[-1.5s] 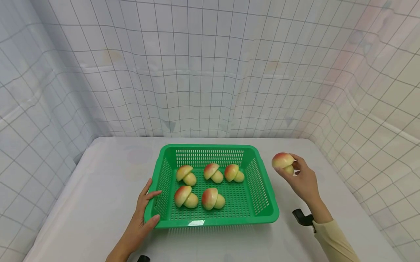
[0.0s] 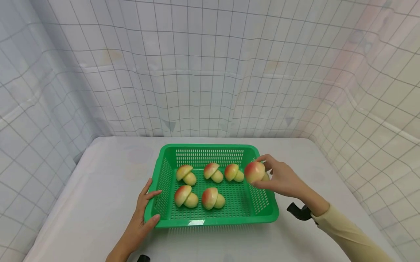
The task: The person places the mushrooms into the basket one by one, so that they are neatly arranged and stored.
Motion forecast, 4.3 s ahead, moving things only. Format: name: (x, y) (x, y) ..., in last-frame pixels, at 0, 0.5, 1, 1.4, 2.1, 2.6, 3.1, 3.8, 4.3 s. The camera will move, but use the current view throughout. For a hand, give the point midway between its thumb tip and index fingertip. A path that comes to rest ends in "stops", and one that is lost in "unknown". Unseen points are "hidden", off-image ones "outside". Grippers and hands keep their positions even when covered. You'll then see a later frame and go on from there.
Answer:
yellow toy mushroom with red-tipped cap: (256, 173) (244, 180) (240, 187) (239, 191) (237, 194) (236, 194) (236, 195) (238, 196) hidden
right hand: (247, 174) (236, 182) (232, 187) (230, 190) (227, 194) (226, 194) (226, 194) (230, 196) unknown

